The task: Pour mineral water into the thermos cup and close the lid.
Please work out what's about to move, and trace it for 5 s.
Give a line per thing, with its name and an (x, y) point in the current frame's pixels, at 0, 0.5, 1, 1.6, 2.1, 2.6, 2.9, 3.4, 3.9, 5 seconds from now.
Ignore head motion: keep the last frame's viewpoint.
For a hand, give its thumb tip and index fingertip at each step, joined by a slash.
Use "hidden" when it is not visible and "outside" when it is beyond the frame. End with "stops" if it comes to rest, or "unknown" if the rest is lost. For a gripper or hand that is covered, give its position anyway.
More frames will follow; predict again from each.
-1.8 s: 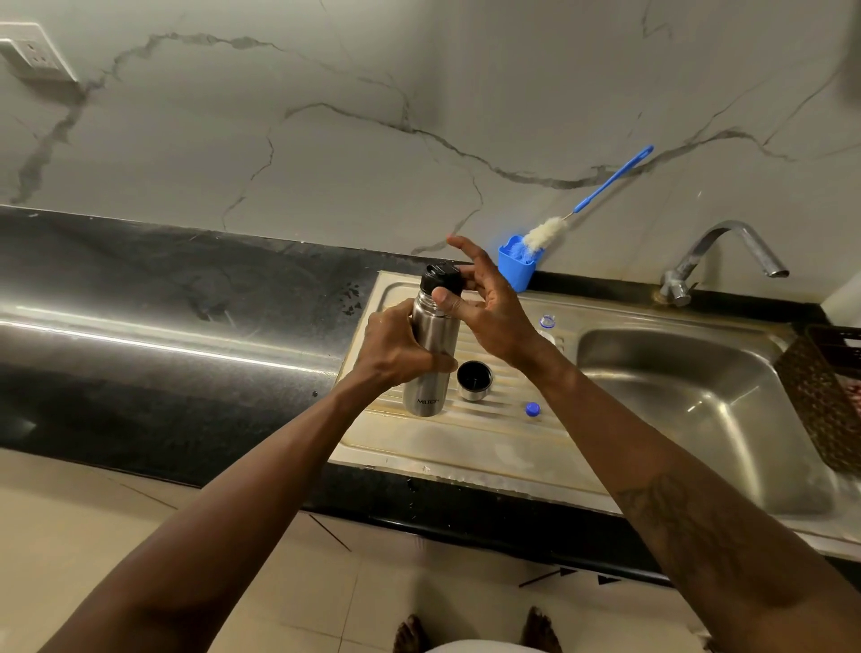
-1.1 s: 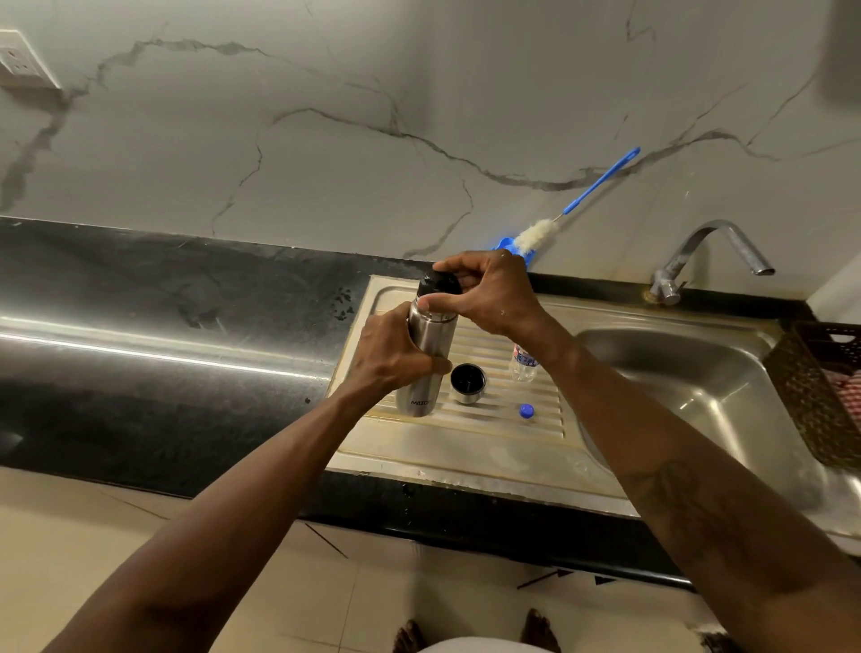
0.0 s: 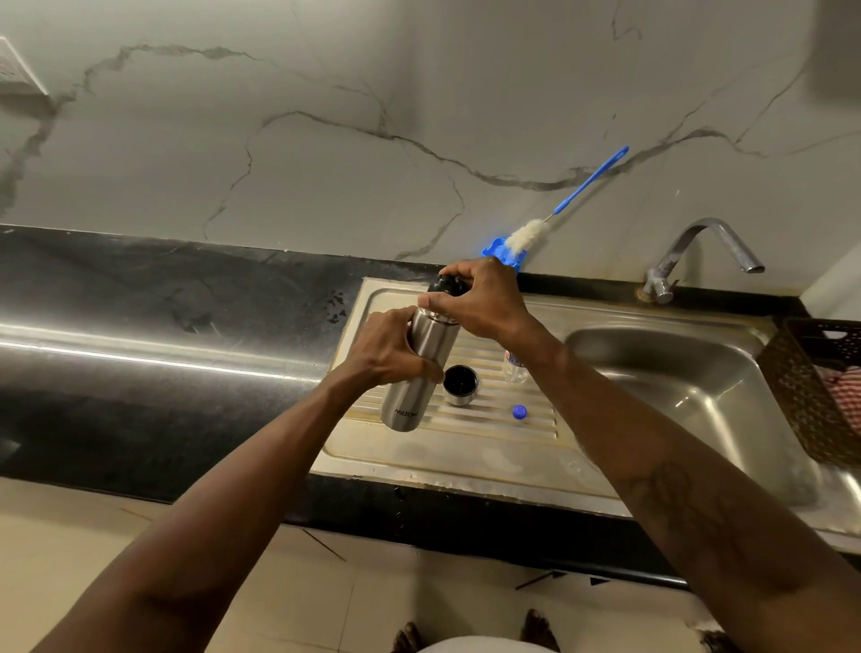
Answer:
stainless steel thermos body: (420, 372) (424, 367) (425, 381) (429, 380) (438, 379) (434, 365) (432, 359) (425, 361) (393, 344) (398, 360)
black thermos stopper: (448, 287) (453, 289) (456, 302) (456, 300) (460, 303) (449, 281) (438, 276) (433, 279) (397, 287) (396, 293)
steel thermos cup lid: (459, 385) (459, 385) (459, 385) (459, 385) (459, 385) (459, 385) (459, 385) (459, 385) (459, 385) (436, 271)
left hand: (444, 370)/(429, 333) (446, 370)/(433, 325) (452, 381)/(443, 346) (450, 380)/(443, 344) (459, 378)/(451, 344) (456, 365)/(441, 330) (452, 354)/(434, 320) (441, 357)/(431, 320) (419, 336)/(385, 304) (423, 357)/(399, 323)
right hand: (419, 302)/(436, 278) (421, 299)/(451, 297) (449, 327)/(431, 290) (443, 328)/(433, 301) (452, 332)/(433, 297) (419, 284)/(438, 288) (422, 298)/(430, 269) (417, 296)/(415, 268) (379, 293)/(393, 272) (425, 271)/(447, 263)

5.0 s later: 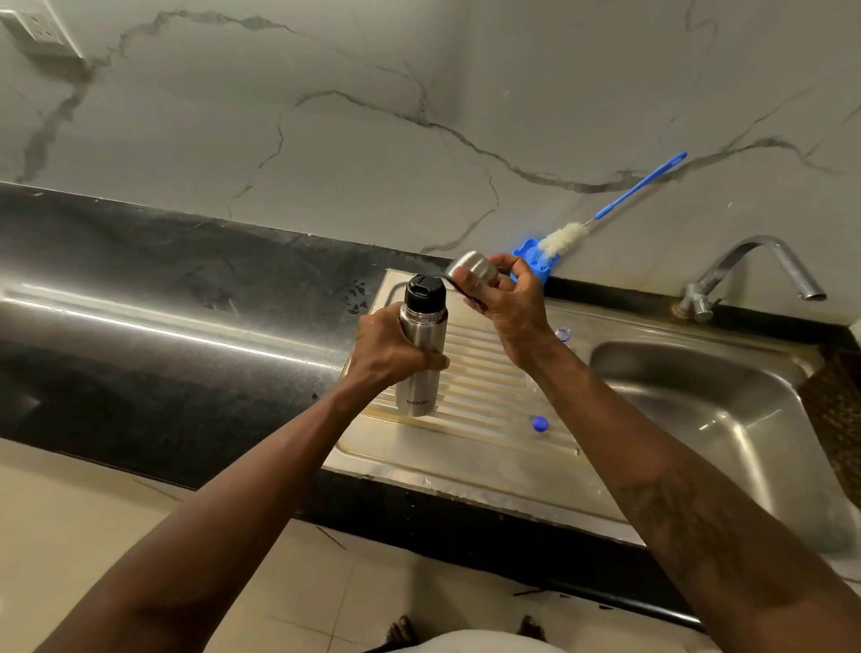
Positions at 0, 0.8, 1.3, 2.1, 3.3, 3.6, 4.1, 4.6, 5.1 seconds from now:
stainless steel thermos body: (421, 362) (448, 360) (443, 351) (391, 337) (301, 345) (302, 345) (307, 348) (305, 339) (305, 339)
steel thermos cup lid: (471, 273) (475, 267) (459, 262) (391, 261) (275, 272) (277, 273) (282, 281) stops
left hand: (448, 362)/(425, 323) (485, 339)/(449, 301) (480, 328)/(448, 300) (423, 307)/(380, 283) (316, 308)/(282, 304) (318, 307)/(286, 302) (319, 316)/(292, 304) (325, 356)/(264, 329) (414, 375)/(362, 357)
right hand: (460, 273)/(483, 265) (433, 285)/(479, 249) (460, 252)/(448, 228) (370, 312)/(393, 263) (251, 292)/(290, 268) (252, 294)/(289, 273) (256, 311)/(294, 283) (296, 343)/(341, 290) (404, 383)/(420, 333)

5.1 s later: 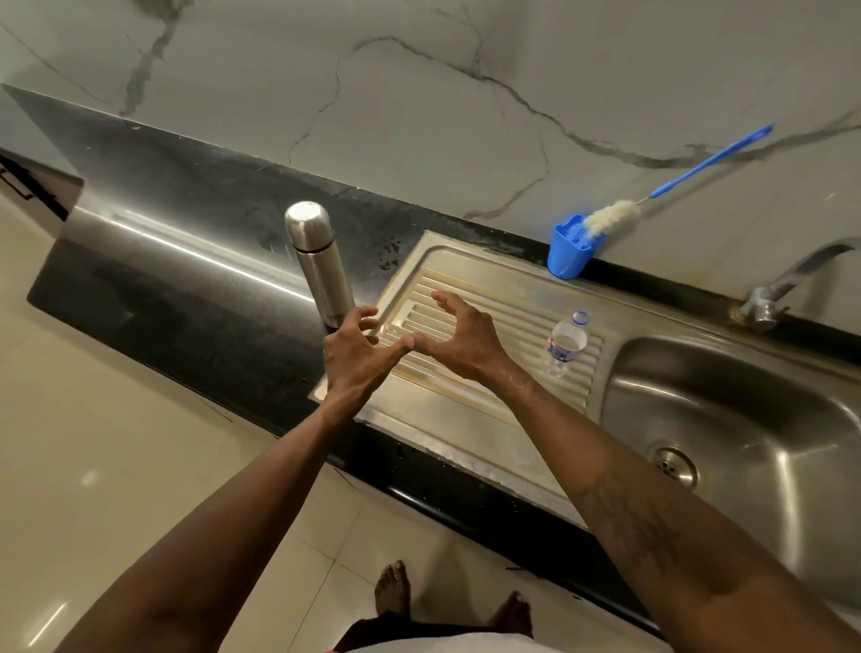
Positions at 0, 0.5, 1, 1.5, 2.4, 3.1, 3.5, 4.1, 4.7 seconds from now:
small clear plastic water bottle: (564, 343) (564, 343) (565, 341) (540, 327) (481, 325) (455, 317) (455, 291) (421, 255) (386, 235)
blue bottle cap: (546, 407) (546, 407) (548, 408) (590, 305) (520, 291) (487, 289) (462, 262) (430, 227) (389, 207)
left hand: (417, 333)/(374, 309) (544, 361)/(499, 311) (594, 364)/(572, 308) (559, 342)/(546, 305) (501, 343)/(498, 326) (482, 331)/(473, 296) (475, 294)/(456, 262) (444, 258)/(430, 234) (408, 243)/(381, 235)
right hand: (405, 339)/(433, 294) (524, 370)/(534, 356) (553, 418)/(545, 404) (583, 315)/(585, 298) (517, 297)/(518, 291) (481, 278)/(485, 281) (466, 244)/(485, 267) (428, 226)/(426, 224) (380, 211)/(387, 207)

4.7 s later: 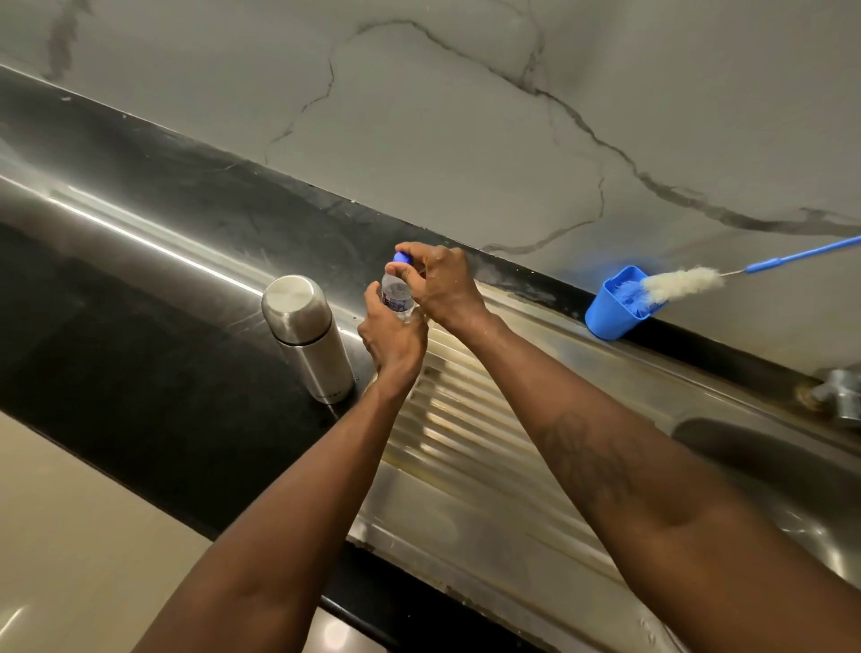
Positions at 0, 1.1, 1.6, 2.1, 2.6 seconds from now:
small clear plastic water bottle: (397, 294) (411, 280) (488, 298) (493, 364) (423, 300)
blue bottle cap: (401, 257) (426, 239) (460, 279) (496, 320) (435, 256)
left hand: (423, 300)/(388, 286) (437, 303)/(402, 297) (473, 336)/(441, 322) (476, 380)/(482, 365) (405, 340)/(409, 322)
right hand: (390, 264)/(399, 255) (423, 289)/(442, 257) (501, 343)/(528, 309) (487, 345)/(512, 356) (398, 332)/(421, 310)

